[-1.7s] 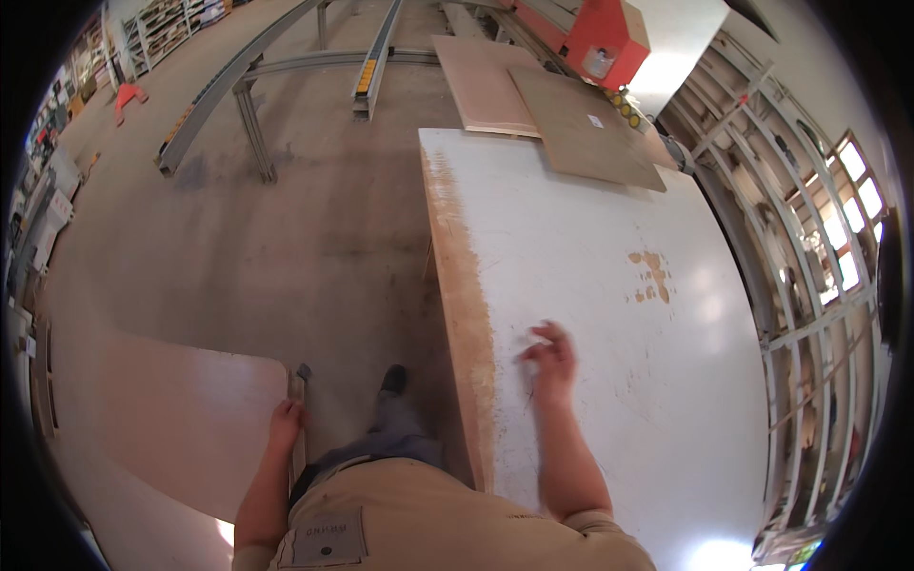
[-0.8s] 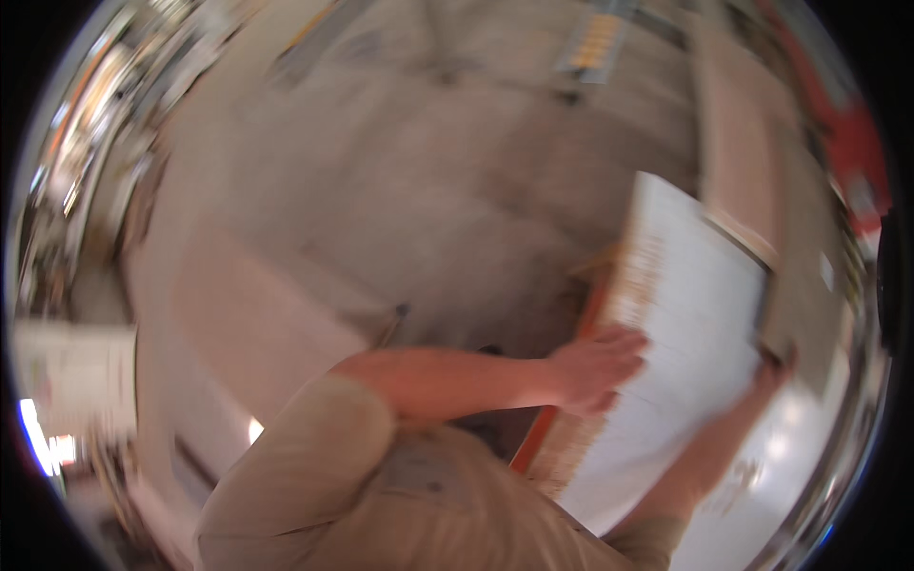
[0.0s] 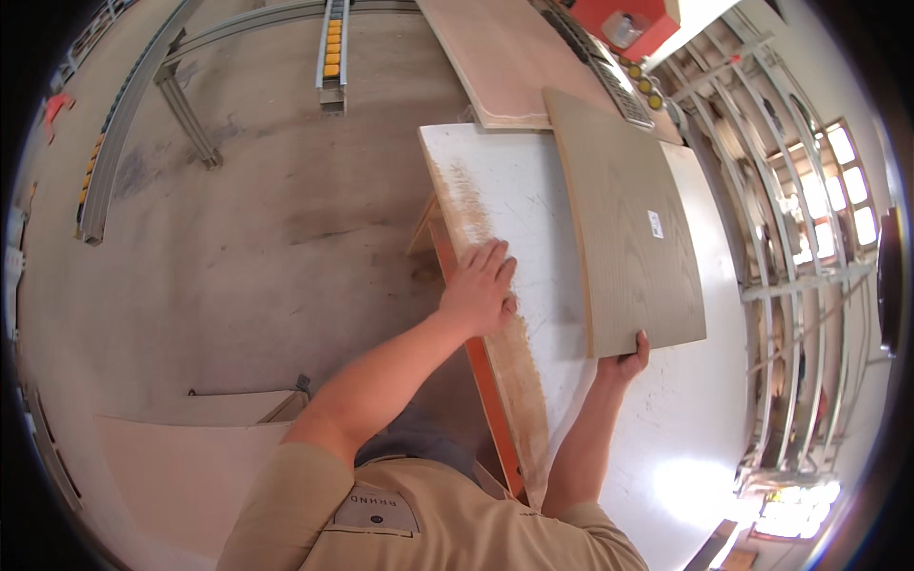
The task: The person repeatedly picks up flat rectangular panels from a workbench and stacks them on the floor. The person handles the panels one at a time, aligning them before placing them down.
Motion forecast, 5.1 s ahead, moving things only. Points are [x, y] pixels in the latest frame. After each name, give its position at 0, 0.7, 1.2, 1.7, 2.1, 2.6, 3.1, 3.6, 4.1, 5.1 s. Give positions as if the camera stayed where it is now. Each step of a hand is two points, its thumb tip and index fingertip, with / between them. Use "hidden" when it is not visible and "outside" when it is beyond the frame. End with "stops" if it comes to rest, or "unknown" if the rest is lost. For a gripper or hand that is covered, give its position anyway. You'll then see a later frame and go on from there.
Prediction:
large pinkish-brown board: [179, 478] [179, 478] [179, 478] [147, 433] [159, 442] [161, 471] [180, 519] [198, 508] [170, 445] [130, 309]
olive wood-grain panel with label: [628, 228] [625, 313] [499, 161] stops
left hand: [510, 295]/[507, 260] [470, 290]/[467, 254] [268, 450]/[248, 448] [317, 482]/[321, 500] [337, 488]/[354, 482] [311, 502]/[330, 496] [294, 531]/[310, 527] [310, 542]/[325, 539] [288, 441]/[304, 446] [221, 421]/[230, 431]
right hand: [644, 334]/[639, 314] [648, 433]/[643, 419] [487, 408]/[481, 391] [296, 325]/[293, 312] [288, 310]/[303, 306] [250, 331]/[264, 324] [237, 378]/[249, 367] [303, 375]/[299, 363] [209, 281]/[223, 272] [188, 268]/[177, 251]

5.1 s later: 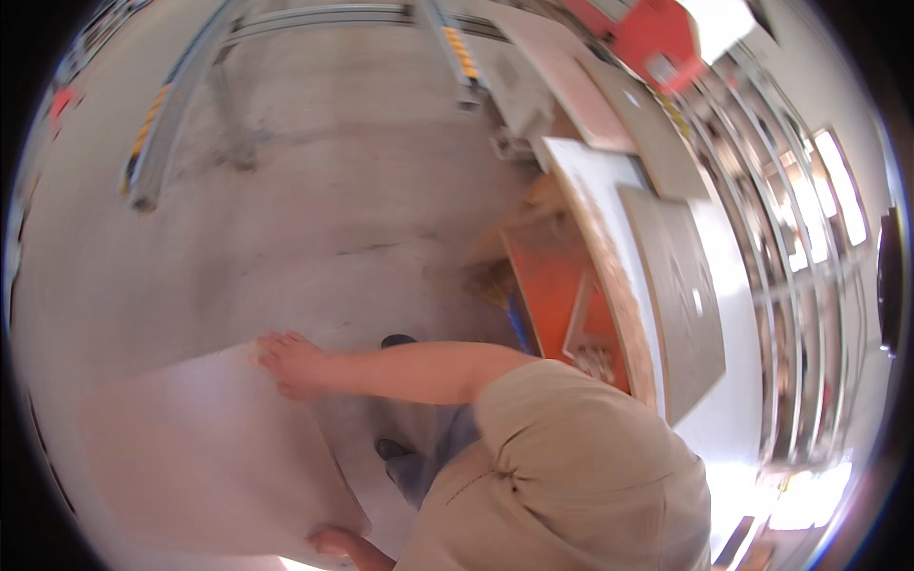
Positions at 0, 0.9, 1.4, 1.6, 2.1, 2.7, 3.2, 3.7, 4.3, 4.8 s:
large pinkish-brown board: [207, 450] [190, 301] [261, 231] hidden hidden hidden hidden hidden hidden hidden
olive wood-grain panel with label: [646, 126] [646, 126] [613, 63] [618, 79] [618, 117] [631, 138] [616, 107] [616, 107] hidden hidden
olive wood-grain panel with label: hidden [520, 13] [520, 13] [520, 13] [520, 13] [520, 13] [562, 99] [567, 98] [595, 158] [588, 184]
left hand: [308, 531]/[316, 538] [234, 353]/[225, 353] [347, 203]/[347, 198] [421, 137]/[423, 132] [550, 112]/[552, 103] [537, 120]/[543, 114] [554, 102]/[551, 109] [547, 128]/[545, 136] [509, 145]/[504, 151] [534, 105]/[538, 114]
right hand: [281, 382]/[258, 356] [581, 162]/[597, 150] [561, 127]/[571, 118] [565, 170]/[577, 159] [574, 322]/[589, 300] [599, 331]/[624, 340] [589, 164]/[604, 168] [586, 169]/[596, 176] [598, 303]/[611, 304] [619, 325]/[626, 338]

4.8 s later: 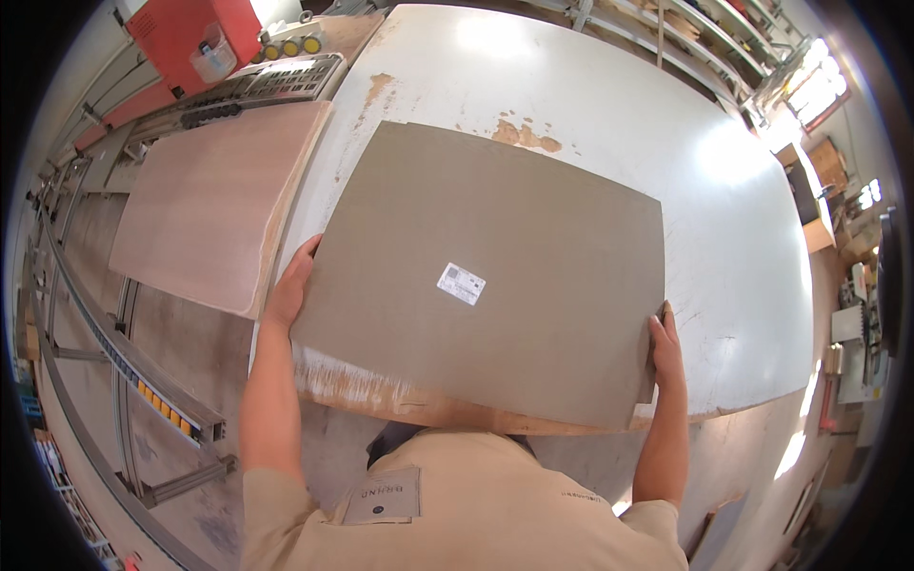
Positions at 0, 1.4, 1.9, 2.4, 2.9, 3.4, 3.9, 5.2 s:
olive wood-grain panel with label: [486, 268] [459, 277] [447, 279] [505, 251] [505, 251] [505, 251] [505, 251] hidden
olive wood-grain panel with label: hidden hidden hidden [206, 133] [250, 128] [308, 145] [361, 232] [525, 264]
left hand: [310, 255]/[323, 237] [481, 404]/[468, 403] [479, 415]/[478, 414] [237, 196]/[216, 182] [258, 205]/[251, 183] [225, 216]/[232, 222] [305, 303]/[317, 311] [378, 274]/[373, 229]
right hand: [653, 318]/[662, 301] [522, 123]/[530, 126] [530, 139]/[536, 146] [391, 142]/[391, 112] [335, 153]/[342, 153] [401, 209]/[415, 187] [561, 362]/[564, 318] [677, 362]/[683, 342]

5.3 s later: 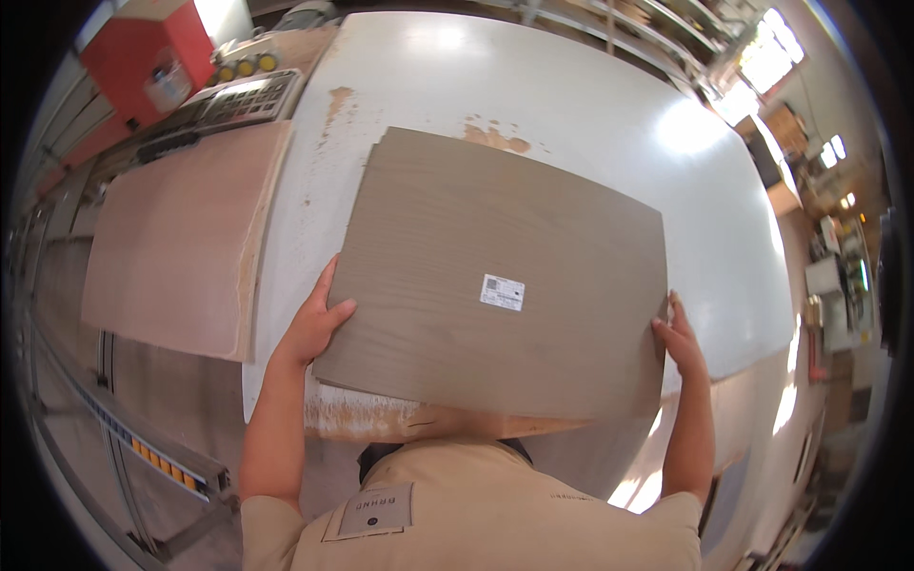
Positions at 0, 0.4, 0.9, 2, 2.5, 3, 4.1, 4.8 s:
olive wood-grain panel with label: [500, 274] [474, 292] [529, 348] [589, 455] [517, 408] [561, 515] outside outside
left hand: [352, 303]/[340, 259] [324, 394]/[304, 379] [495, 396]/[436, 397] [575, 510]/[549, 505] [519, 508]/[499, 500] [555, 570]/[529, 566] outside outside
right hand: [658, 314]/[665, 287] [565, 161]/[564, 167] [588, 183]/[582, 191] [575, 181]/[561, 166] [431, 176]/[420, 194] [474, 322]/[452, 330] outside outside

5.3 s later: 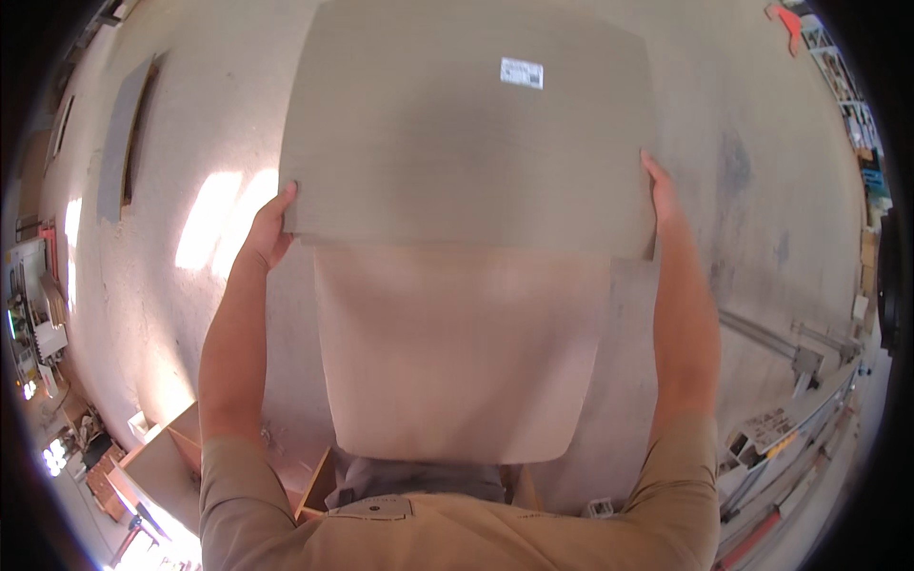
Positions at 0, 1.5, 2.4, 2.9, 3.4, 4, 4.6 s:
olive wood-grain panel with label: [471, 121] [330, 368] hidden hidden hidden hidden hidden
left hand: [292, 185]/[304, 189] [328, 443]/[332, 426] outside outside outside outside outside
right hand: [644, 149]/[631, 156] outside outside outside outside outside outside

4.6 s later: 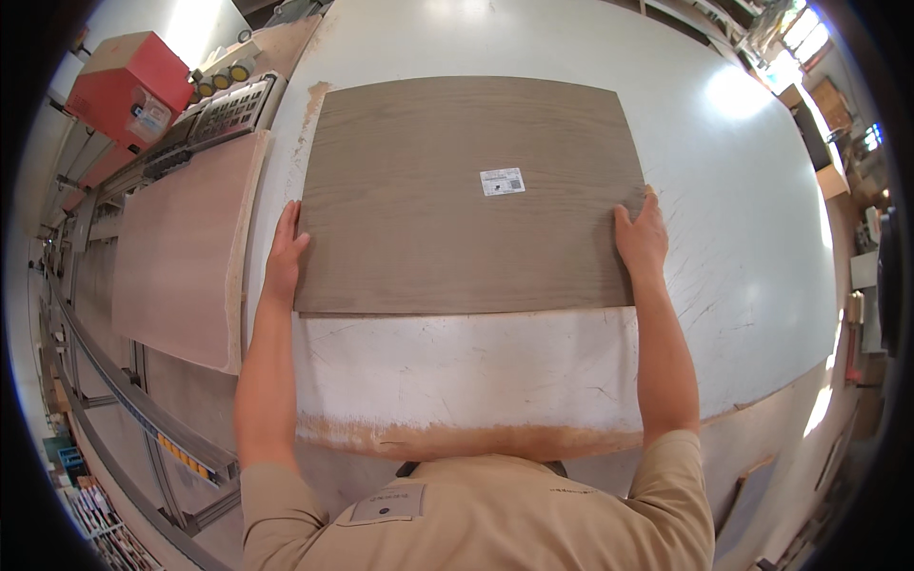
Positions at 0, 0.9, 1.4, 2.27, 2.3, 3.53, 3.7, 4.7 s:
olive wood-grain panel with label: [471, 193] [490, 222] [484, 223] [443, 217] [445, 216] [365, 218] stops
olive wood-grain panel with label: hidden hidden [101, 245] [101, 245] [101, 245] [161, 232] [189, 220] [331, 244]
left hand: [306, 234]/[296, 203] [316, 246]/[294, 218] [318, 247]/[300, 219] [341, 244]/[314, 220] [340, 246]/[313, 223] [212, 276]/[206, 249] [174, 272]/[169, 257] [175, 247]/[186, 242]
right hand: [624, 208]/[650, 190] [627, 216]/[650, 198] [627, 216]/[650, 198] [648, 211]/[663, 196] [650, 211]/[665, 197] [270, 218]/[284, 213] [285, 233]/[302, 223] [506, 346]/[512, 320]

